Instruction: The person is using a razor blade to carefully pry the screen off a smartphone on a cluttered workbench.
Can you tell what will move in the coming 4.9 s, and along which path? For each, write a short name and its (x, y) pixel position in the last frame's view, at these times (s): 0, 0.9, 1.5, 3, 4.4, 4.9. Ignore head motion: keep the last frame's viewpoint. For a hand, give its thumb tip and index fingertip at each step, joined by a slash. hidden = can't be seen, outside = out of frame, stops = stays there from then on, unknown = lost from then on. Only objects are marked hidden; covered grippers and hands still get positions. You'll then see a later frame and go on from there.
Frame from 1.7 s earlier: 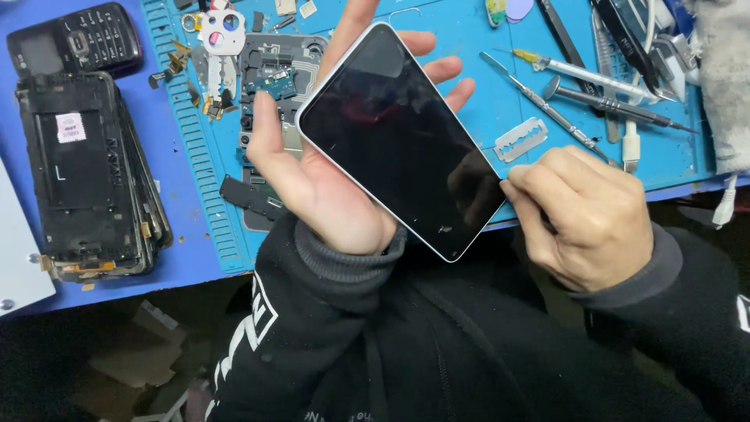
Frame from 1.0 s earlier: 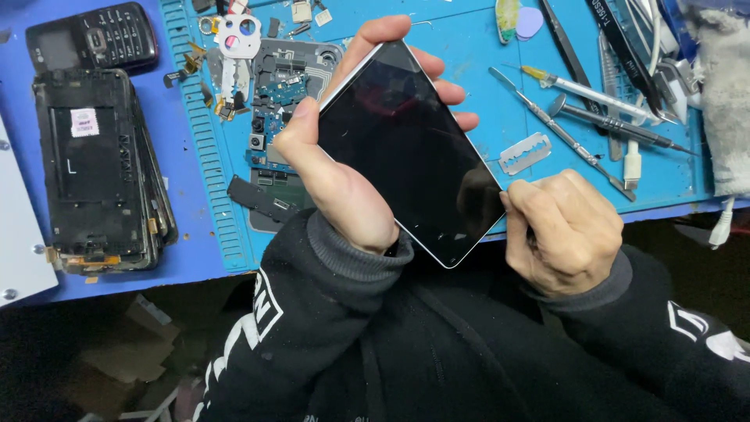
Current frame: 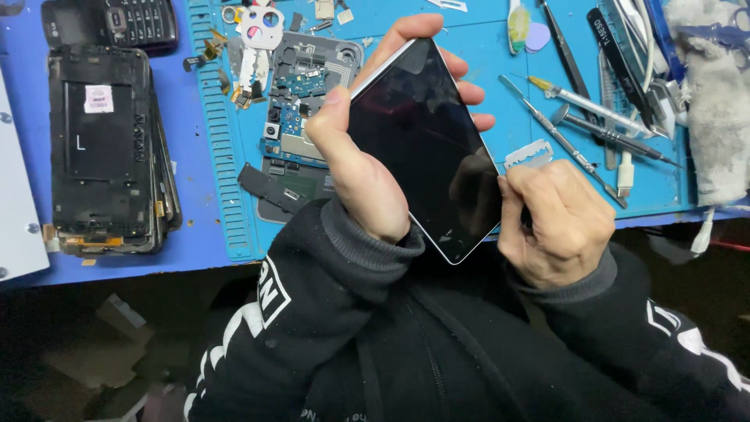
white-edged smartphone with black screen: (427, 150) (426, 169) (429, 182) (446, 161) hidden (480, 144)
thin black prying strip: hidden hidden hidden (536, 56) hidden (512, 19)
clear spray bottle: hidden outside outside outside outside (285, 24)
left hand: (325, 86)/(429, 51) (324, 71)/(436, 16) (339, 96)/(461, 36) (339, 82)/(449, 9) (345, 9)/outside (379, 15)/outside
right hand: (511, 178)/(512, 180) (482, 126)/(488, 123) (478, 67)/(483, 62) (532, 79)/(541, 65) outside unknown

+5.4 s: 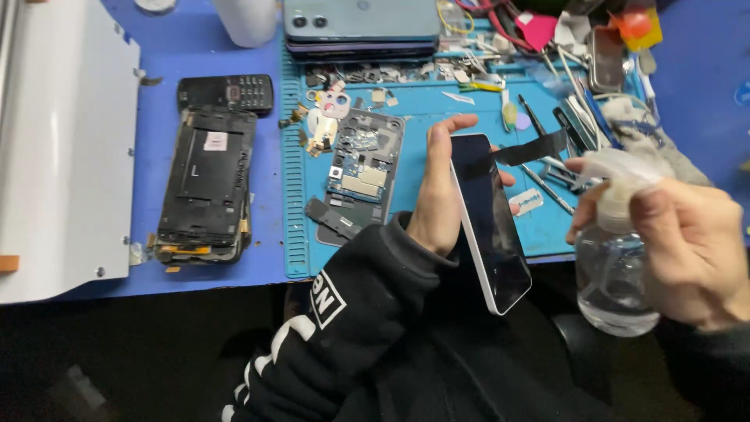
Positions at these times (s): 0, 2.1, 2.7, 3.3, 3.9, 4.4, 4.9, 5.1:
white-edged smartphone with black screen: (490, 223) (503, 225) (478, 202) (472, 202) (483, 203) (481, 204) (475, 199) (473, 198)
thin black prying strip: (530, 149) (506, 157) (544, 137) (541, 146) (553, 170) (545, 170) hidden hidden
clear spray bottle: (618, 256) outside outside outside hidden hidden hidden hidden
left hand: (432, 130)/(476, 122) (449, 114)/(482, 110) (445, 122)/(464, 88) (400, 154)/(484, 103) (425, 189)/(497, 153) (428, 191)/(492, 144) (422, 178)/(481, 139) (423, 177)/(482, 141)
right hand: (669, 192)/(597, 168) outside (511, 126)/(516, 102) (510, 142)/(510, 124) (531, 163)/(530, 159) (520, 159)/(522, 159) (508, 150)/(505, 150) (512, 157)/(503, 152)

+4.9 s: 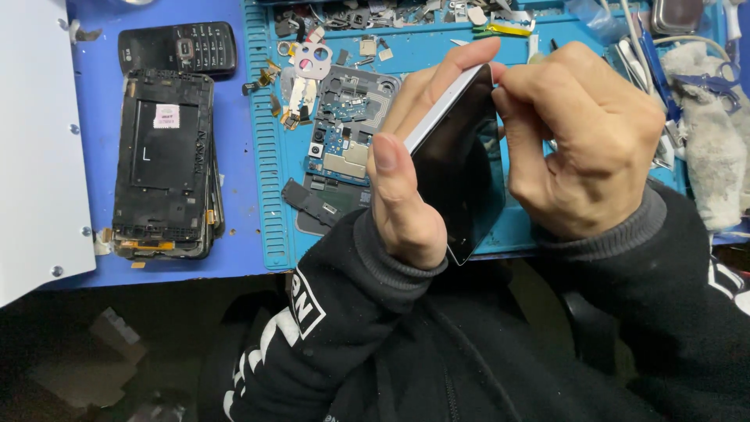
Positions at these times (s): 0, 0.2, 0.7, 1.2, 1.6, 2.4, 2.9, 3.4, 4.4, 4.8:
white-edged smartphone with black screen: (458, 162) (455, 161) (456, 164) (461, 163) (462, 163) (462, 156) (441, 142) (441, 147) stops
thin black prying strip: hidden hidden hidden hidden hidden hidden (524, 193) (509, 197) (505, 183) (503, 177)
left hand: (379, 139)/(474, 72) (380, 137)/(475, 75) (377, 141)/(470, 89) (378, 132)/(472, 76) (378, 134)/(469, 80) (366, 142)/(461, 82) (333, 97)/(427, 60) (339, 100)/(439, 68) (340, 106)/(440, 57) (330, 78)/(439, 28)
right hand: (512, 87)/(507, 87) (517, 96)/(505, 89) (515, 99)/(508, 101) (510, 148)/(509, 142) (516, 173)/(512, 160) (527, 208)/(516, 192) (518, 198)/(525, 186) (516, 202)/(517, 194) (519, 196)/(511, 188) (508, 194)/(512, 181)

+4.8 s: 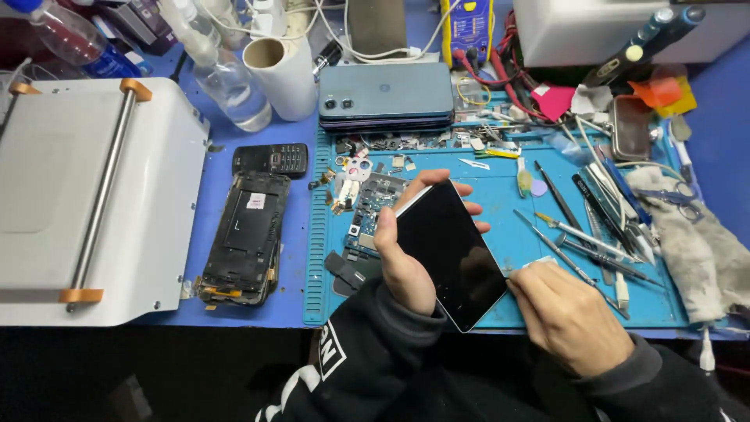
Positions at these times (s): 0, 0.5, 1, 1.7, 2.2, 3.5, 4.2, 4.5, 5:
left hand: (377, 205)/(449, 176) (377, 207)/(446, 181) (379, 210)/(452, 183) (383, 208)/(454, 182) (386, 211)/(450, 193) (389, 217)/(454, 197) (388, 214)/(456, 195) (387, 213)/(452, 195) (381, 212)/(444, 194)
right hand: (514, 292)/(516, 282) (512, 293)/(512, 285) (510, 287)/(511, 282) (512, 284)/(512, 272) (509, 274)/(506, 268) (515, 281)/(519, 276) (516, 274)/(514, 270) (513, 273)/(511, 270) (511, 272)/(510, 275)

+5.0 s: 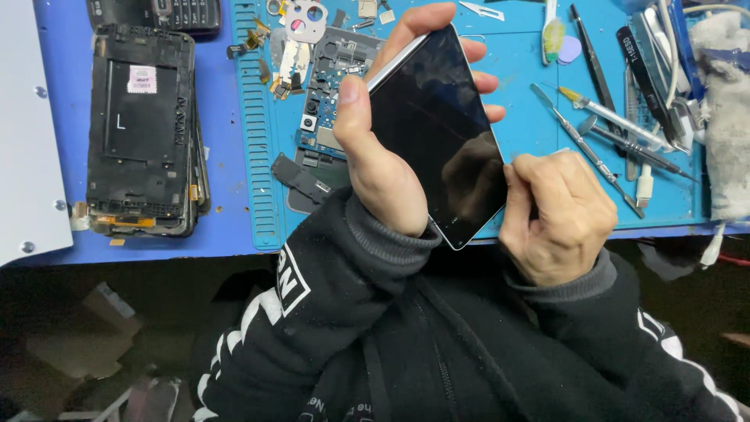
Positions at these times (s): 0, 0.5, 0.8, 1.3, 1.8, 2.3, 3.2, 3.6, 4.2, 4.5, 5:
white-edged smartphone with black screen: (439, 135) (438, 137) (436, 139) (439, 150) (445, 164) (450, 169) (462, 175) (451, 158) (460, 147) stops
thin black prying strip: hidden hidden hidden hidden hidden hidden hidden hidden (511, 161) (516, 174) (533, 191)
left hand: (338, 80)/(443, 46) (338, 82)/(441, 45) (341, 84)/(447, 45) (348, 86)/(458, 47) (360, 92)/(469, 35) (360, 95)/(468, 38) (377, 108)/(475, 55) (367, 100)/(466, 55) (367, 95)/(463, 52) (366, 93)/(459, 49) (363, 95)/(453, 58)
right hand: (517, 167)/(518, 172) (506, 156)/(510, 157) (504, 144)/(507, 147) (495, 107)/(493, 102) (494, 62)/(497, 63) (492, 66)/(498, 61) (507, 90)/(504, 73) (505, 135)/(505, 126) (515, 169)/(517, 160) (520, 180)/(523, 169) (526, 188)/(533, 180)

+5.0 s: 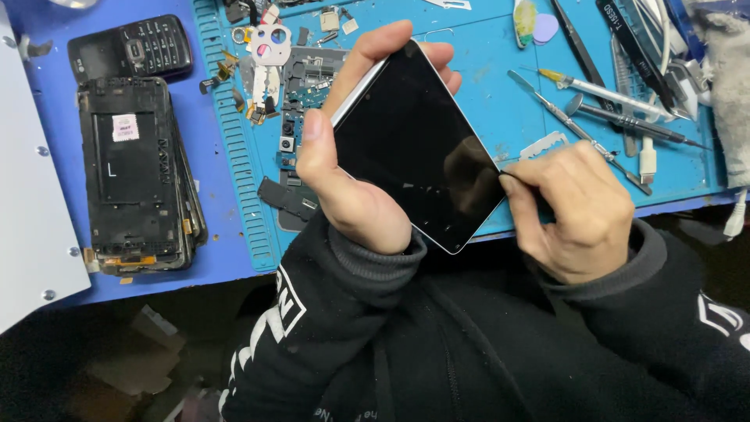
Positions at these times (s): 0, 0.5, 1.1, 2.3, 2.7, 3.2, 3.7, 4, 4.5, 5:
white-edged smartphone with black screen: (418, 145) (419, 147) (414, 148) (419, 151) (415, 155) (409, 156) (414, 179) (416, 185) (420, 192) (418, 172)
left hand: (303, 115)/(401, 59) (307, 116)/(405, 62) (306, 111)/(404, 63) (314, 117)/(414, 63) (311, 115)/(413, 62) (315, 113)/(423, 53) (325, 121)/(427, 64) (322, 117)/(422, 53) (329, 127)/(432, 63) (319, 104)/(429, 37)
right hand: (509, 178)/(513, 170) (508, 183)/(518, 175) (508, 183)/(505, 175) (507, 185)/(505, 181) (502, 179)/(498, 176) (479, 124)/(480, 129) (457, 70)/(455, 79) (444, 68)/(448, 70) (459, 83)/(461, 88) (475, 131)/(481, 138)

